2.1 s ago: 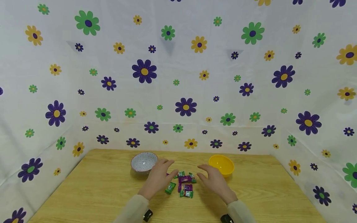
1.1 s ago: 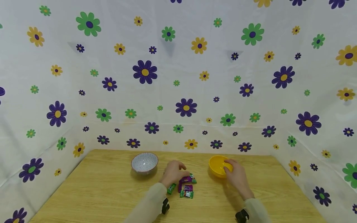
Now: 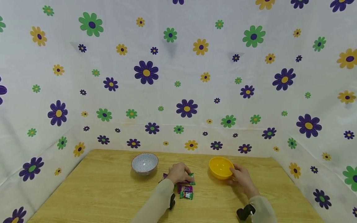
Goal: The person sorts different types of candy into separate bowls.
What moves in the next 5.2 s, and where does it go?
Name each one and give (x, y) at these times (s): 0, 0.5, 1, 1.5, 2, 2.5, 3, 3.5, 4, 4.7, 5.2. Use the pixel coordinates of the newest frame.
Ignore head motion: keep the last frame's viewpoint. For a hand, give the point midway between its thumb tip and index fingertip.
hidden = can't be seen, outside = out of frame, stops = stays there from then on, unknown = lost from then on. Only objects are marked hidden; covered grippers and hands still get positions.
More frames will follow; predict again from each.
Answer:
green wrapped candy: (192, 180) (192, 179) (195, 176) (210, 167) (216, 167) (217, 172) stops
left hand: (187, 173) (187, 173) (189, 170) (202, 161) (207, 160) (202, 161) (187, 160) (180, 161) (176, 163) (173, 166) (176, 170)

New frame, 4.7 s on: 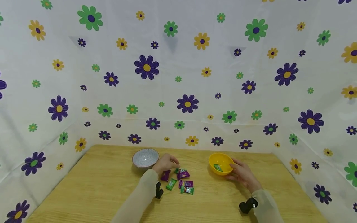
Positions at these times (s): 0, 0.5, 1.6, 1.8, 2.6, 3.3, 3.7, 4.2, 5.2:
green wrapped candy: (180, 171) (179, 171) (182, 169) (182, 167) (203, 159) (216, 167) (219, 167) stops
left hand: (174, 162) (177, 165) (176, 165) (177, 162) (196, 155) (211, 158) (204, 157) (197, 157) (176, 165)

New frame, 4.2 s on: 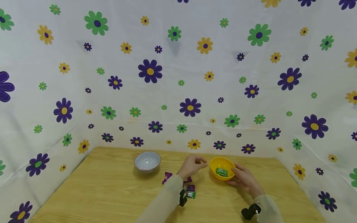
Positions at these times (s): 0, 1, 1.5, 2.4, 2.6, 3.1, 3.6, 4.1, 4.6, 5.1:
green wrapped candy: (173, 187) (173, 187) (173, 187) (174, 188) (173, 187) (172, 188) (172, 187) (180, 180) (193, 172) (205, 167)
left hand: (200, 161) (178, 168) (168, 173) (171, 180) (170, 181) (169, 183) (169, 181) (176, 173) (187, 166) (198, 161)

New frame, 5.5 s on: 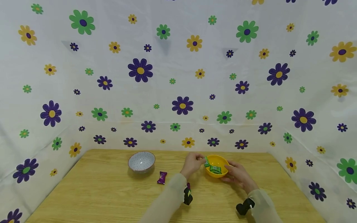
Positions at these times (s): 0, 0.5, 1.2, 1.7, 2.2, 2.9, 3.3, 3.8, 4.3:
green wrapped candy: (207, 162) (209, 164) (213, 169) stops
green wrapped candy: (184, 192) (184, 192) (184, 192) (184, 192) (184, 192) (185, 192) (185, 193) (185, 193) (190, 184)
left hand: (199, 156) (201, 157) (200, 157) (193, 158) (186, 172) (180, 186) (178, 187) (178, 187) (183, 181)

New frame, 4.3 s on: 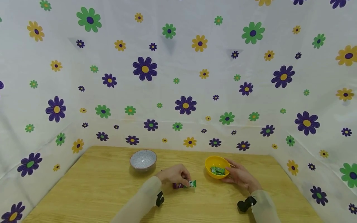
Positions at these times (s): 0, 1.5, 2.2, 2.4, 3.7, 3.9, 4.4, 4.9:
green wrapped candy: (191, 184) (215, 164) (215, 169) stops
left hand: (184, 180) (206, 160) (205, 162) (203, 162) (173, 160) (166, 158) (143, 151) (132, 150)

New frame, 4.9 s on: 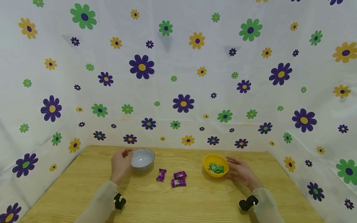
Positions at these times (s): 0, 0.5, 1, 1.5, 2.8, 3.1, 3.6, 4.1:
right hand: (218, 157) (220, 151) (208, 155) (196, 158) (173, 175) (172, 178) (174, 180) (175, 176)

